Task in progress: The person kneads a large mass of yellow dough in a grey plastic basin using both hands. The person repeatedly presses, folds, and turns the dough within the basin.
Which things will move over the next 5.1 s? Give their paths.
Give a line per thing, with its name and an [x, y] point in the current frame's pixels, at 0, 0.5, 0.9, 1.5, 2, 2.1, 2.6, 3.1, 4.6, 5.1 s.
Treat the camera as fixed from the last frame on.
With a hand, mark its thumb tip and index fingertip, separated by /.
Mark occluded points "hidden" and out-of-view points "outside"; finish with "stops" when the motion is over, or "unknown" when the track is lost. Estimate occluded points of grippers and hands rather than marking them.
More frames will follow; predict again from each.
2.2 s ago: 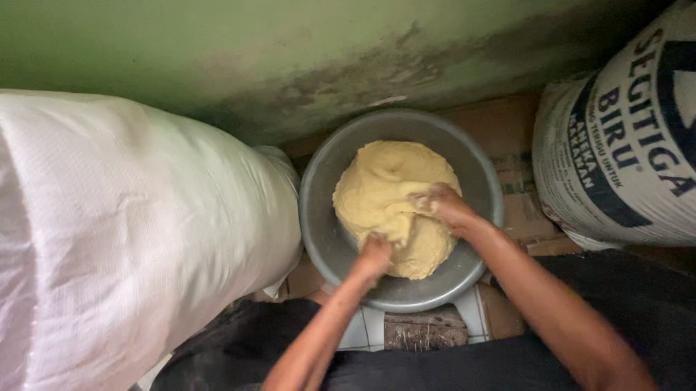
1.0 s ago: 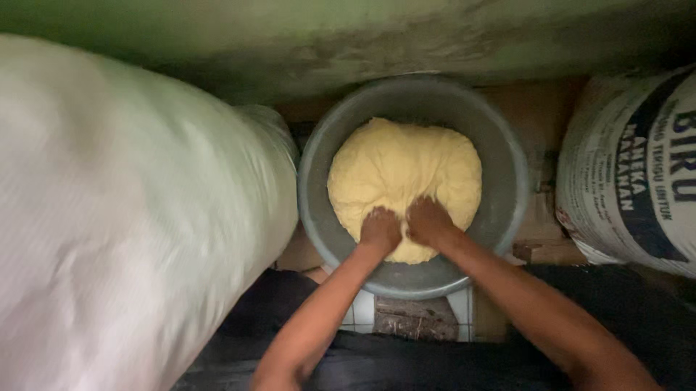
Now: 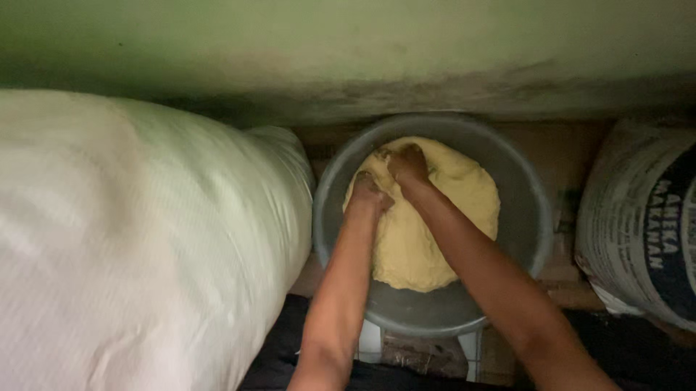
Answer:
large mass of yellow dough: [422, 213] [427, 234] [421, 209] [419, 218] [423, 214] [423, 218] [419, 207] [424, 221] stops
left hand: [377, 166]/[383, 170] [407, 299]/[401, 279] [421, 230]/[417, 225] [354, 225]/[368, 217] [363, 207]/[375, 201] [362, 208]/[374, 202] [367, 210]/[378, 203] [399, 262]/[395, 253] [395, 168]/[397, 166] [404, 268]/[402, 262]
right hand: [382, 157]/[396, 153] [464, 302]/[464, 289] [443, 227]/[443, 220] [392, 248]/[400, 225] [368, 201]/[379, 185] [374, 184]/[385, 174] [340, 200]/[352, 179] [445, 261]/[438, 248] [424, 199]/[425, 191] [435, 277]/[437, 265]

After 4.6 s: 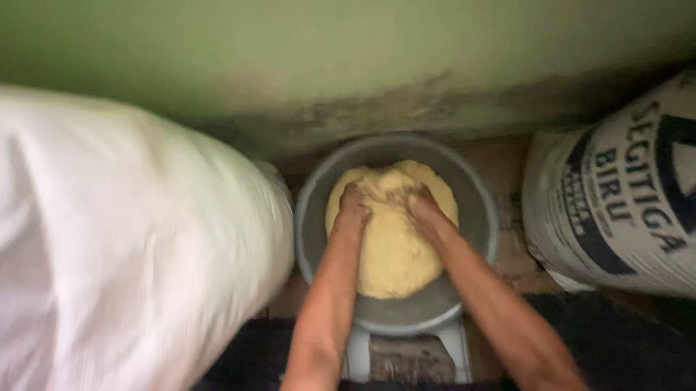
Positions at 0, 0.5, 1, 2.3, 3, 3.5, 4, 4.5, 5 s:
left hand: [366, 181]/[367, 181] [383, 271]/[381, 267] [381, 271]/[380, 264] [354, 179]/[360, 178] [344, 196]/[356, 190] [381, 246]/[369, 237] [396, 235]/[395, 225] [359, 260]/[365, 258] [357, 202]/[360, 202]
right hand: [391, 199]/[392, 195] [412, 274]/[412, 263] [419, 275]/[414, 263] [378, 164]/[380, 169] [356, 176]/[362, 177] [406, 242]/[409, 239] [417, 249]/[412, 217] [403, 260]/[405, 246] [357, 184]/[363, 181]

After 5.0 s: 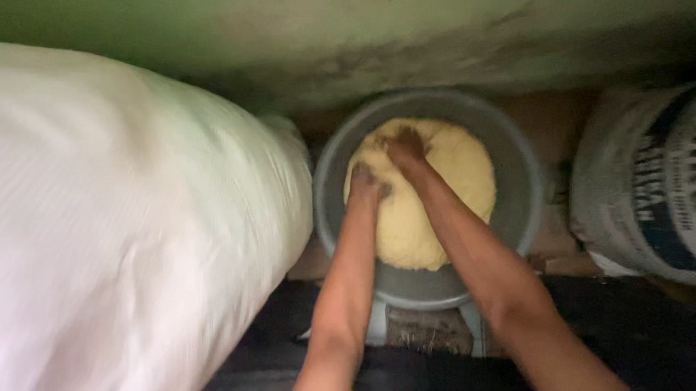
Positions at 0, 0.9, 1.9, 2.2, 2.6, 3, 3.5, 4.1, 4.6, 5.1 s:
left hand: [380, 156]/[384, 156] [415, 189]/[415, 183] [399, 227]/[406, 224] [362, 164]/[375, 156] [361, 156]/[374, 146] [361, 149]/[375, 136] [366, 156]/[379, 150] [401, 249]/[395, 230] [412, 203]/[412, 196] [377, 175]/[383, 172]
right hand: [383, 137]/[389, 133] [441, 197]/[438, 169] [429, 195]/[421, 186] [397, 145]/[396, 140] [396, 139]/[396, 133] [372, 137]/[375, 130] [404, 139]/[407, 135] [443, 247]/[439, 236] [438, 209]/[429, 177] [434, 167]/[430, 156]

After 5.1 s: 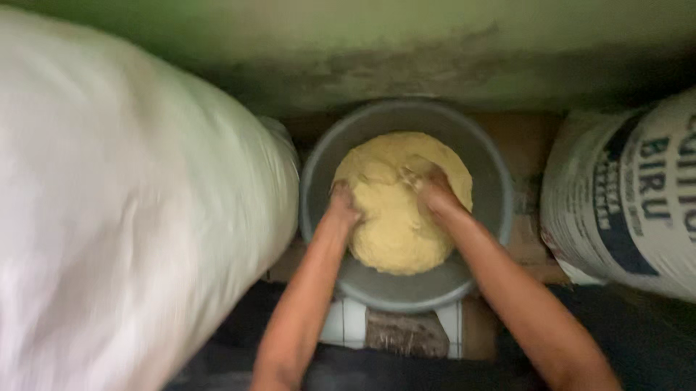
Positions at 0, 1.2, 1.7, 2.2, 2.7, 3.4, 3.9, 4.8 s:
left hand: [361, 182]/[367, 181] [395, 209]/[394, 201] [354, 199]/[362, 193] [368, 183]/[367, 183] [401, 251]/[400, 238] [381, 287]/[376, 282] [423, 238]/[422, 237] [366, 157]/[374, 153]
right hand: [415, 174]/[411, 165] [417, 228]/[418, 206] [403, 211]/[404, 207] [382, 173]/[387, 170] [432, 251]/[430, 243] [438, 256]/[438, 245] [391, 204]/[391, 192] [419, 157]/[411, 154]

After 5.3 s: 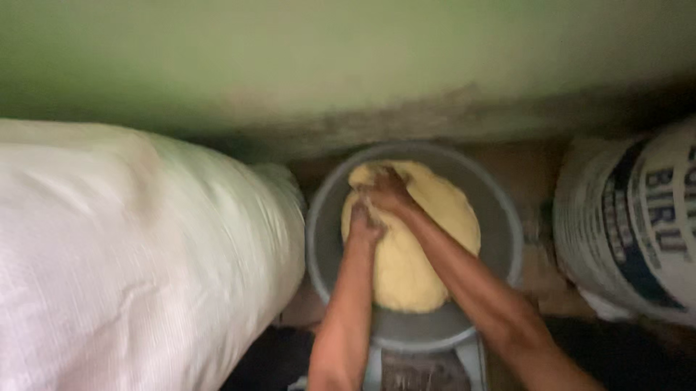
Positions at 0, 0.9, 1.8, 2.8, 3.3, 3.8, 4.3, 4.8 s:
large mass of yellow dough: [411, 235] [409, 239] [411, 249] [410, 242] [403, 247] [409, 241] [403, 246] [407, 241]
left hand: [371, 201]/[374, 190] [377, 203]/[380, 198] [385, 296]/[378, 276] [386, 210]/[386, 207] [403, 210]/[387, 201] [398, 274]/[397, 271] [384, 288]/[384, 278] [365, 209]/[368, 207]
right hand: [375, 180]/[370, 176] [409, 182]/[409, 176] [436, 309]/[437, 299] [435, 216]/[433, 209] [433, 236]/[430, 225] [417, 284]/[419, 264] [423, 298]/[419, 283] [358, 197]/[366, 192]

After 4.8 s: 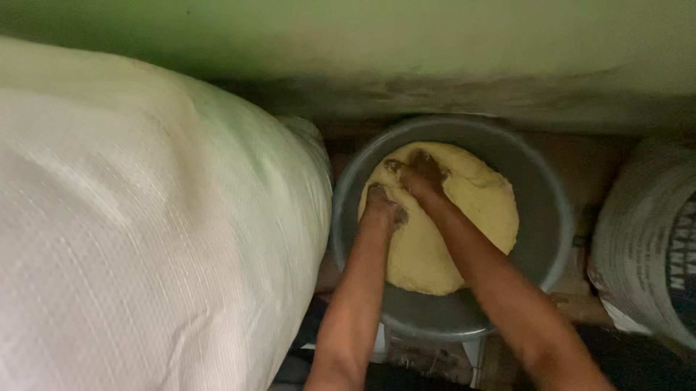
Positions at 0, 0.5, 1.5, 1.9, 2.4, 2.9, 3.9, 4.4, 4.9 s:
large mass of yellow dough: [438, 216] [444, 240] [439, 220] [441, 207] [441, 214] [441, 225] stops
left hand: [397, 175]/[400, 173] [409, 294]/[398, 273] [442, 281]/[438, 266] [451, 264]/[448, 255] [451, 259]/[446, 248] [404, 231]/[404, 225] [422, 283]/[423, 274] [415, 255]/[415, 251] [455, 274]/[450, 258]
right hand: [396, 162]/[403, 157] [465, 302]/[463, 293] [413, 249]/[416, 234] [370, 198]/[384, 176] [370, 197]/[383, 178] [485, 223]/[477, 214] [458, 290]/[454, 280] [460, 278]/[457, 269] [405, 179]/[414, 166]

